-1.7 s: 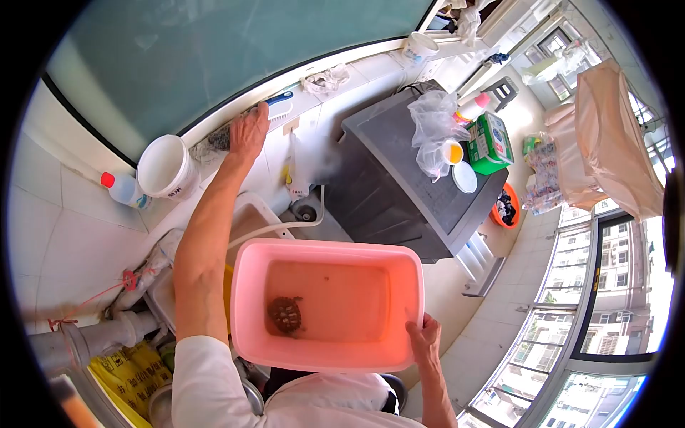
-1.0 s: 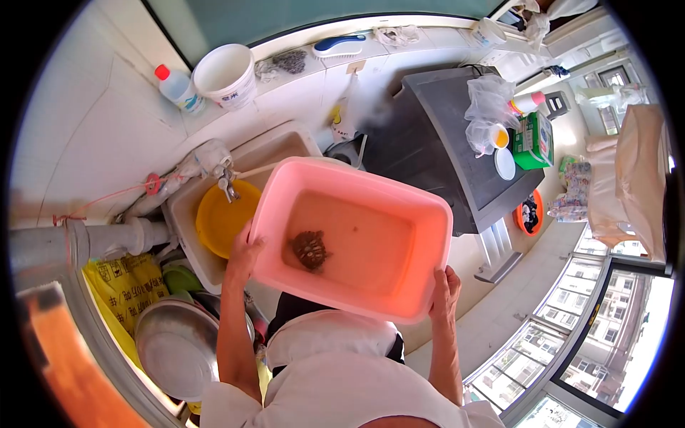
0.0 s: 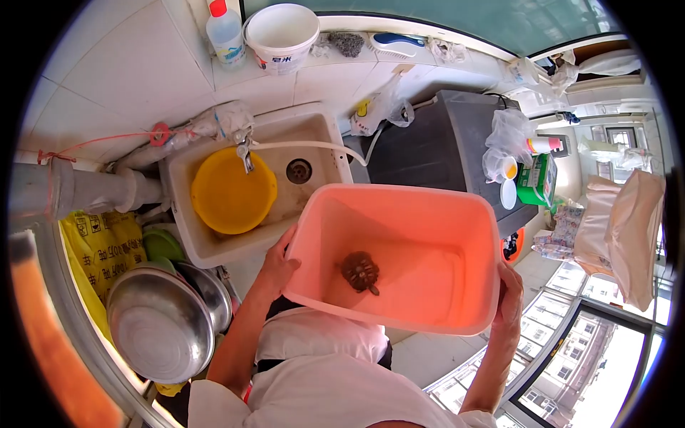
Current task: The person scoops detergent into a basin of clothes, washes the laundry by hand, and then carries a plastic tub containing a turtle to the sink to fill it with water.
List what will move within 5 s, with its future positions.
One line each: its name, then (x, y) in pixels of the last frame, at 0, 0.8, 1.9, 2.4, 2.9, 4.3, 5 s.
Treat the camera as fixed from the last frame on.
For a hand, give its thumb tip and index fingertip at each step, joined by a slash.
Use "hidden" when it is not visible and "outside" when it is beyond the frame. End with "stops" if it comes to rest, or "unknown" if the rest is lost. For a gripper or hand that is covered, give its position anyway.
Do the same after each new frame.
pink plastic tub with turtle: (392, 258) (377, 244) (375, 230) (374, 224) (371, 221) (363, 211) (361, 211)
left hand: (299, 263)/(295, 227) (294, 255)/(294, 226) (291, 249)/(296, 221) (290, 244)/(296, 219) (289, 242)/(294, 217) (284, 237)/(290, 215) (283, 235)/(290, 214)
right hand: (503, 261)/(494, 265) (479, 221)/(465, 224) (472, 185)/(457, 188) (469, 172)/(454, 174) (466, 165)/(452, 167) (454, 144)/(438, 149) (453, 145)/(437, 150)

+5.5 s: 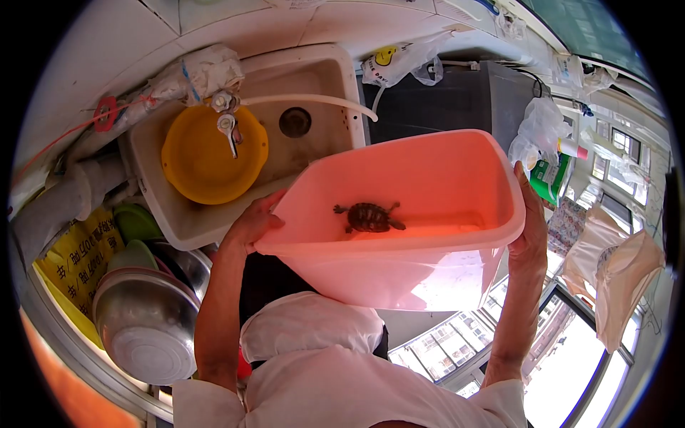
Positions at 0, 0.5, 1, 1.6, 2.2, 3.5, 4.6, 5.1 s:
pink plastic tub with turtle: (394, 219) (393, 221) (397, 224) (407, 255) (334, 248) (317, 217) stops
left hand: (282, 227)/(289, 193) (282, 228)/(290, 194) (286, 231)/(290, 196) (273, 263)/(267, 216) (196, 242)/(199, 198) (201, 184)/(207, 144) (195, 214)/(184, 196) (193, 237)/(182, 200)
right hand: (524, 167)/(502, 166) (523, 168)/(503, 166) (523, 178)/(506, 177) (536, 231)/(524, 227) (494, 188)/(475, 183) (428, 237)/(424, 229) (423, 236)/(420, 228) (423, 230)/(417, 221)

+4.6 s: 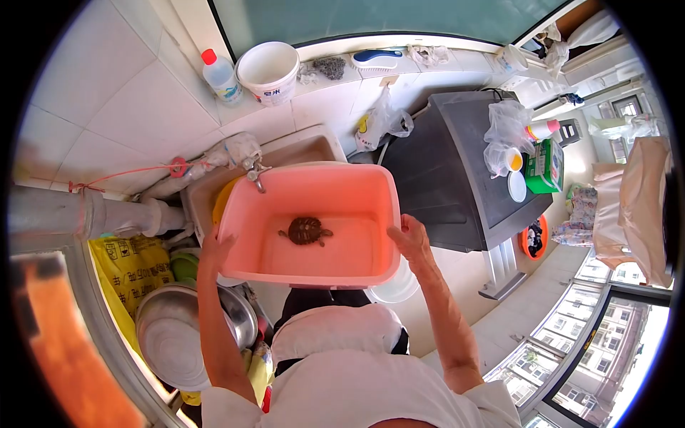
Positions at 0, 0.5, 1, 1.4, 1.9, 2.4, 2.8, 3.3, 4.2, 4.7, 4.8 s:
pink plastic tub with turtle: (309, 225) (311, 226) (311, 227) (326, 232) (327, 235) (307, 227) (307, 227) (295, 224) stops
left hand: (233, 233)/(227, 226) (230, 248)/(225, 226) (229, 252)/(223, 224) (225, 254)/(223, 225) (227, 257)/(227, 227) (229, 253)/(224, 224) stops
right hand: (390, 229)/(394, 229) (389, 224)/(389, 224) (390, 224)/(391, 224) (388, 224)/(389, 219) (390, 226)/(392, 222) (395, 206)/(415, 195) (281, 179)/(278, 187) (267, 194)/(265, 197) stops

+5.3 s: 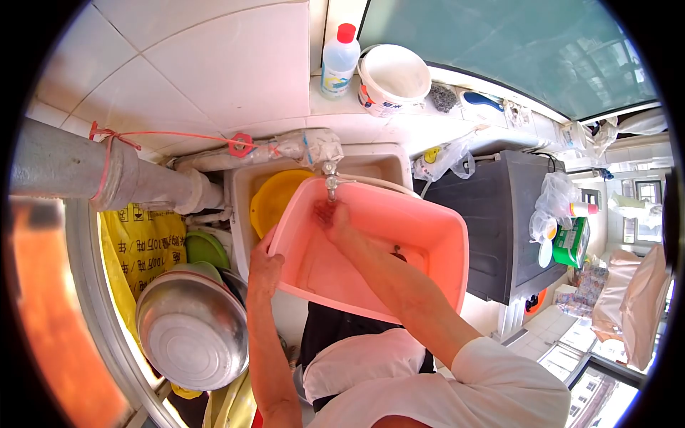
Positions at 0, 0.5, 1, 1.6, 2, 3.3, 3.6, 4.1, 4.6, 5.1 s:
pink plastic tub with turtle: (370, 250) (369, 253) (373, 252) (392, 261) (396, 269) (382, 257) stops
right hand: (332, 198)/(327, 202) (347, 227)/(340, 220) (471, 259)/(476, 249) (453, 274)/(454, 267) (459, 270)/(461, 264) stops

